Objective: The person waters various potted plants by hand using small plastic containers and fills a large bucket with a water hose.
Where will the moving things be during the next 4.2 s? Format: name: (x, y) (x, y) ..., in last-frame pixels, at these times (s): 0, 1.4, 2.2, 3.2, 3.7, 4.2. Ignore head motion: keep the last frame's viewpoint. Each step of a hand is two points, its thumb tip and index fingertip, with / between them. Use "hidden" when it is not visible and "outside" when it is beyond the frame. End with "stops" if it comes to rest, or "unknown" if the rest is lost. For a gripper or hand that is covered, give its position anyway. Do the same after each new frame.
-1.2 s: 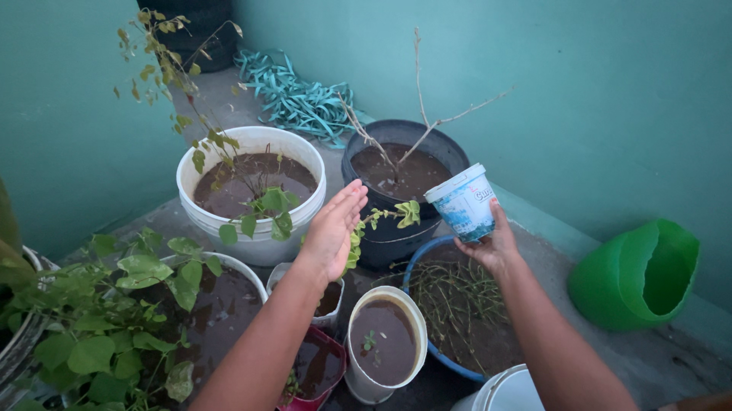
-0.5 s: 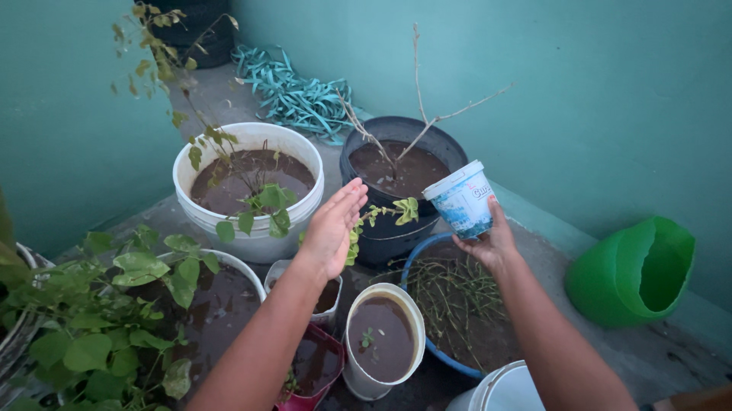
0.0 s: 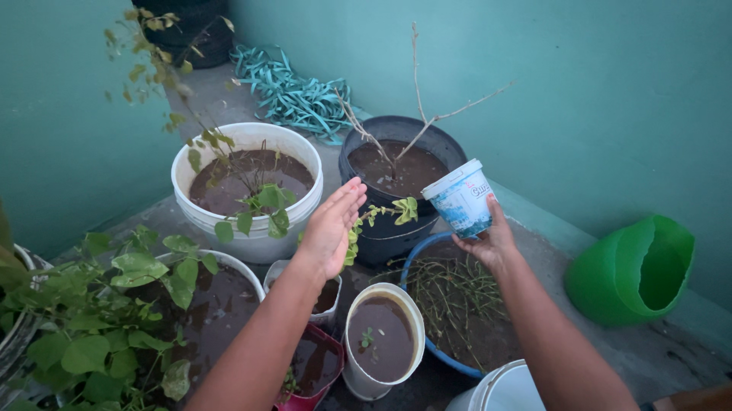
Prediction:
small blue and white plastic tub: (461, 200) (461, 198) (461, 196) (461, 195) (464, 197) (507, 222)
left hand: (351, 193)/(358, 181) (348, 192)/(356, 180) (348, 193)/(356, 181) (348, 191)/(356, 180) (345, 190)/(353, 178) (370, 199)/(379, 186)
right hand: (491, 195)/(480, 205) (490, 193)/(482, 204) (490, 190)/(482, 201) (490, 189)/(483, 202) (491, 191)/(483, 204) (557, 235)/(515, 226)

